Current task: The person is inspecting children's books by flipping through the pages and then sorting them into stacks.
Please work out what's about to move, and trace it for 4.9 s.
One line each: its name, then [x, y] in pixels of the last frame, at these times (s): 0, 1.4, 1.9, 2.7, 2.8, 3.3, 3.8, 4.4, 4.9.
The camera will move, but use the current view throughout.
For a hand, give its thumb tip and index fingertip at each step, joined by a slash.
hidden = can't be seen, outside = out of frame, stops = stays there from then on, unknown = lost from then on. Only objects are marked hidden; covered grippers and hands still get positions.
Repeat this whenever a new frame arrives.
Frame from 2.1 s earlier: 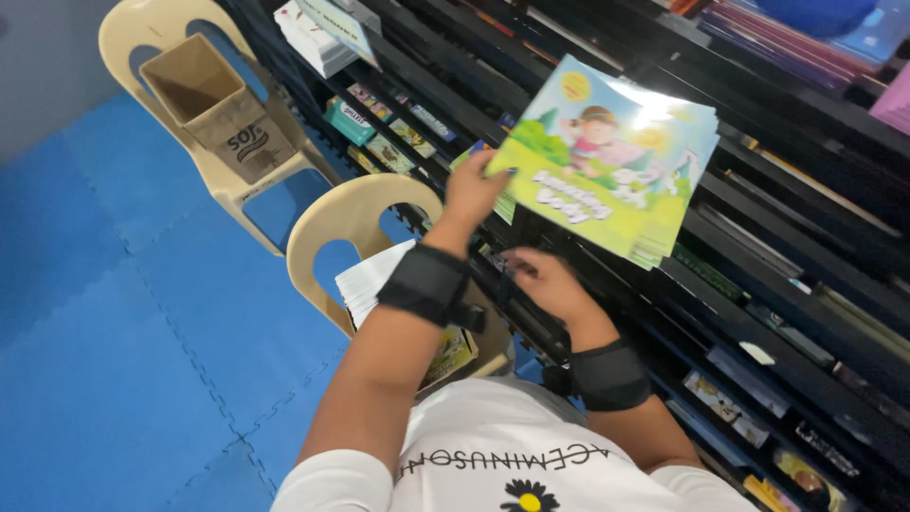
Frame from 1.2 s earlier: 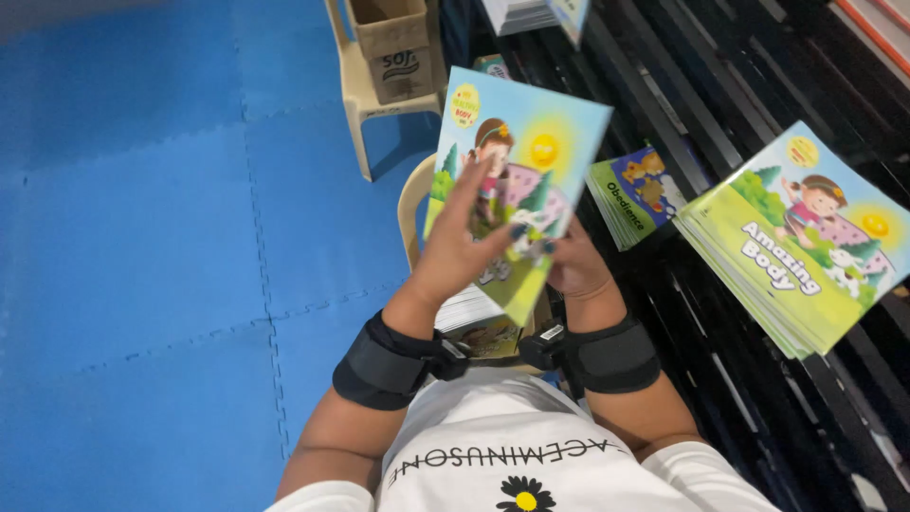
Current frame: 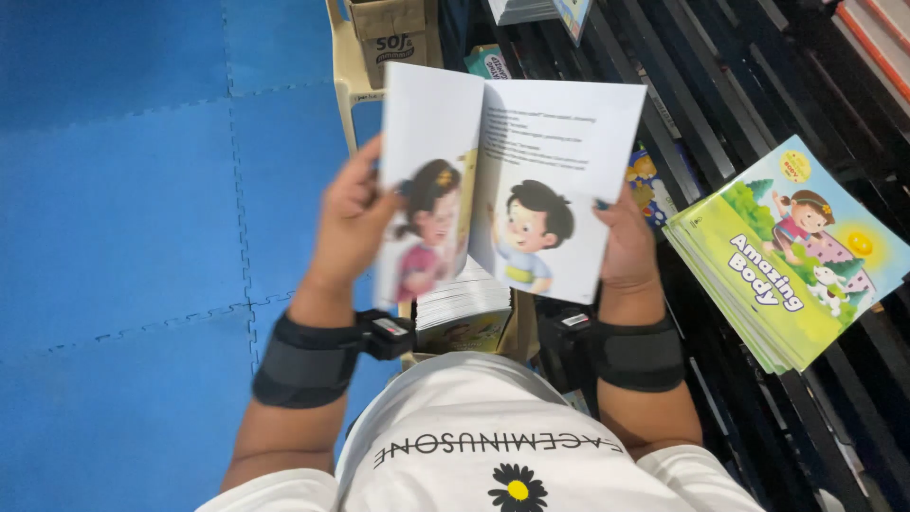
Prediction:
Amazing Body picture book: [491, 185] [461, 234] [461, 234] [465, 214] [464, 208] [442, 202] [450, 201] [464, 190] [475, 216]
left hand: [402, 198]/[395, 133] [288, 252]/[273, 208] [292, 254]/[277, 211] [321, 245]/[324, 212] [349, 238]/[352, 201] [444, 217]/[427, 164] [454, 220]/[436, 162] [336, 223]/[333, 177] [284, 253]/[277, 209]
right hand: [590, 205]/[567, 147] [621, 230]/[621, 189] [623, 231]/[625, 191] [611, 222]/[616, 174] [589, 217]/[589, 171] [454, 265]/[459, 185] [460, 273]/[467, 184] [596, 209]/[596, 172] [642, 230]/[648, 184]

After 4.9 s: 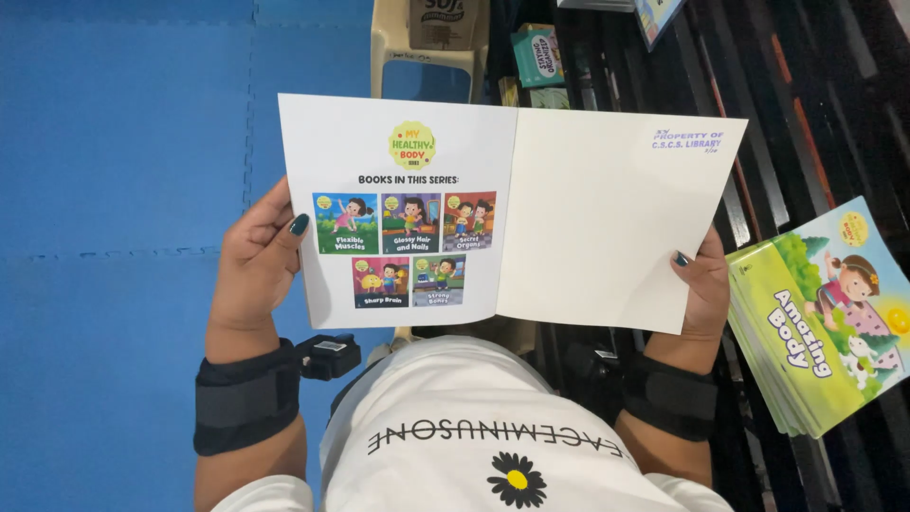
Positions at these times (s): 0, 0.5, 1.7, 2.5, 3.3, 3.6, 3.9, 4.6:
Amazing Body picture book: [506, 213] [510, 219] [500, 195] [449, 264] [462, 257] hidden hidden hidden
Amazing Body picture book: [830, 310] [830, 310] [830, 310] [830, 310] [830, 310] [830, 310] [830, 310] [592, 157]
left hand: [305, 222]/[303, 175] [309, 225]/[309, 181] [455, 225]/[464, 171] [402, 266]/[407, 265] [428, 267]/[422, 259] [503, 234]/[498, 225] [703, 200]/[705, 155] [509, 174]/[505, 152]
right hand: [669, 253]/[682, 208] [672, 261]/[683, 215] [548, 233]/[543, 204] [490, 263]/[486, 260] [488, 274]/[484, 260] [546, 261]/[545, 241] [594, 266]/[591, 247] [712, 245]/[638, 188]

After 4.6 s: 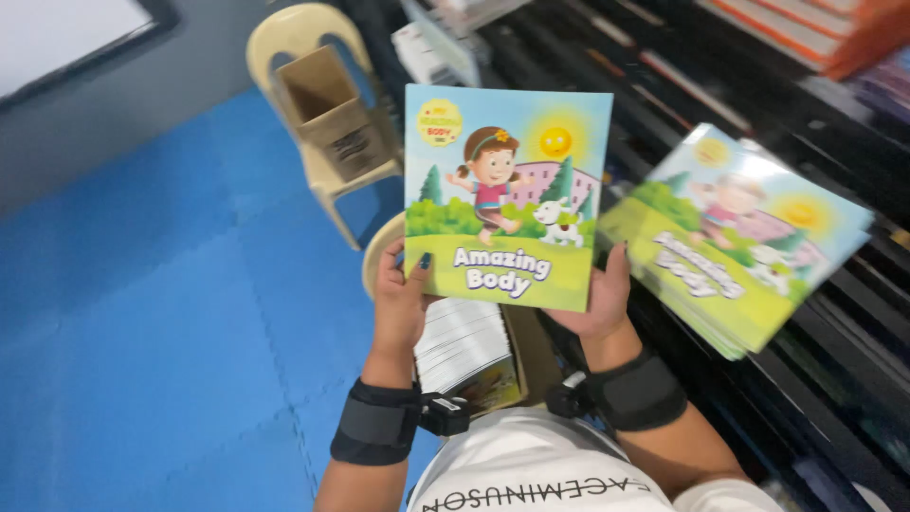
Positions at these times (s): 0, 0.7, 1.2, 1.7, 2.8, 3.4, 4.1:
Amazing Body picture book: [506, 196] [401, 216] [438, 219] [435, 222] [393, 259] [393, 282] [386, 232]
left hand: [424, 259]/[415, 239] [461, 259]/[384, 185] [487, 270]/[426, 184] [477, 276]/[420, 188] [234, 341]/[234, 304] [252, 354]/[253, 320] [416, 278]/[382, 218]
right hand: [627, 243]/[538, 218] [466, 303]/[445, 227] [488, 313]/[463, 215] [488, 319]/[463, 224] [591, 239]/[551, 192] [585, 256]/[548, 219] [416, 302]/[411, 226]

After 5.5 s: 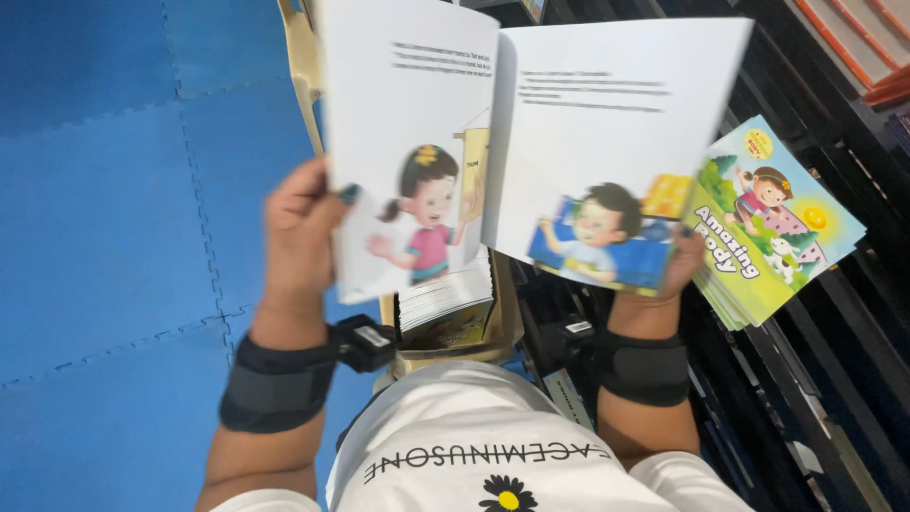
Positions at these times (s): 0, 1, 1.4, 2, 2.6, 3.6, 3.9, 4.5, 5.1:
Amazing Body picture book: [498, 149] [462, 205] [432, 224] [448, 196] [440, 177] [435, 289] [427, 277] [439, 264] hidden
Amazing Body picture book: [768, 220] [768, 220] [768, 220] [768, 220] [768, 220] [768, 220] [768, 220] [768, 220] [726, 207]
left hand: [350, 195]/[355, 158] [317, 234]/[318, 194] [370, 238]/[373, 200] [364, 245]/[365, 206] [436, 224]/[425, 180] [405, 299]/[412, 265] [400, 296]/[416, 274] [417, 295]/[417, 288] [571, 228]/[579, 212]
right hand: [652, 224]/[623, 181] [689, 223]/[644, 168] [536, 223]/[535, 204] [555, 236]/[542, 209] [438, 299]/[457, 207] [483, 273]/[450, 274] [458, 276]/[438, 273] [472, 267]/[460, 249] [646, 251]/[664, 211]

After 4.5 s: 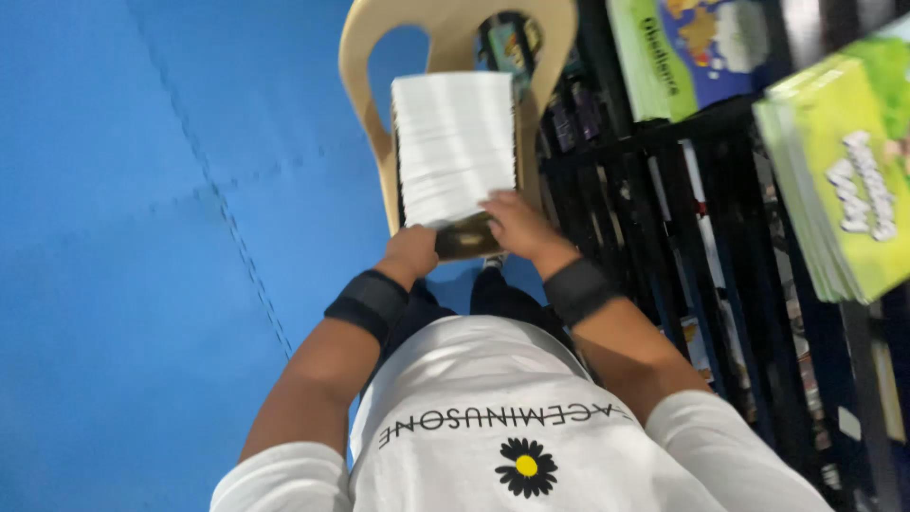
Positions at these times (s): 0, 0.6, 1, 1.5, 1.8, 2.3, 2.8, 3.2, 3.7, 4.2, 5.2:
Amazing Body picture book: [857, 171] [809, 151] [650, 122] [564, 116] [501, 111] [522, 107] [535, 112] [548, 108] [515, 101] [514, 154] [523, 144]
left hand: [431, 251]/[431, 241] [646, 206]/[657, 182] [608, 195]/[636, 129] [514, 214]/[476, 122] [590, 254]/[534, 131] [600, 291]/[580, 139] [604, 317]/[602, 158] [562, 292]/[584, 151] [347, 238]/[326, 162] [326, 264]/[308, 191] [579, 264]/[561, 174]
right hand: [499, 226]/[485, 203] [740, 240]/[782, 193] [693, 287]/[719, 257] [738, 234]/[650, 160] [615, 263]/[546, 155] [627, 283]/[570, 149] [633, 300]/[588, 151] [659, 244]/[604, 164] [834, 194]/[775, 115] [782, 204]/[737, 150] [584, 236]/[575, 164]

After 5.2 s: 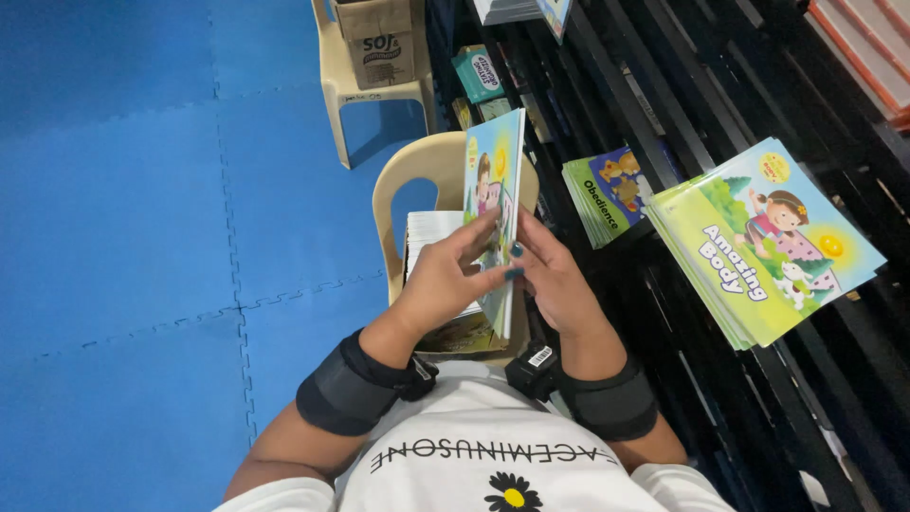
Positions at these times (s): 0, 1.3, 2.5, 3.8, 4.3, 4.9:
Amazing Body picture book: [496, 216] [496, 161] [481, 220] [519, 129] [472, 223] [456, 273]
left hand: [506, 266]/[493, 200] [344, 204]/[339, 169] [332, 242]/[325, 205] [525, 239]/[538, 189] [405, 215]/[397, 181] [412, 281]/[419, 274]
right hand: [512, 248]/[509, 201] [677, 205]/[684, 170] [634, 241]/[631, 212] [538, 193]/[551, 158] [542, 239]/[542, 221] [500, 263]/[497, 257]

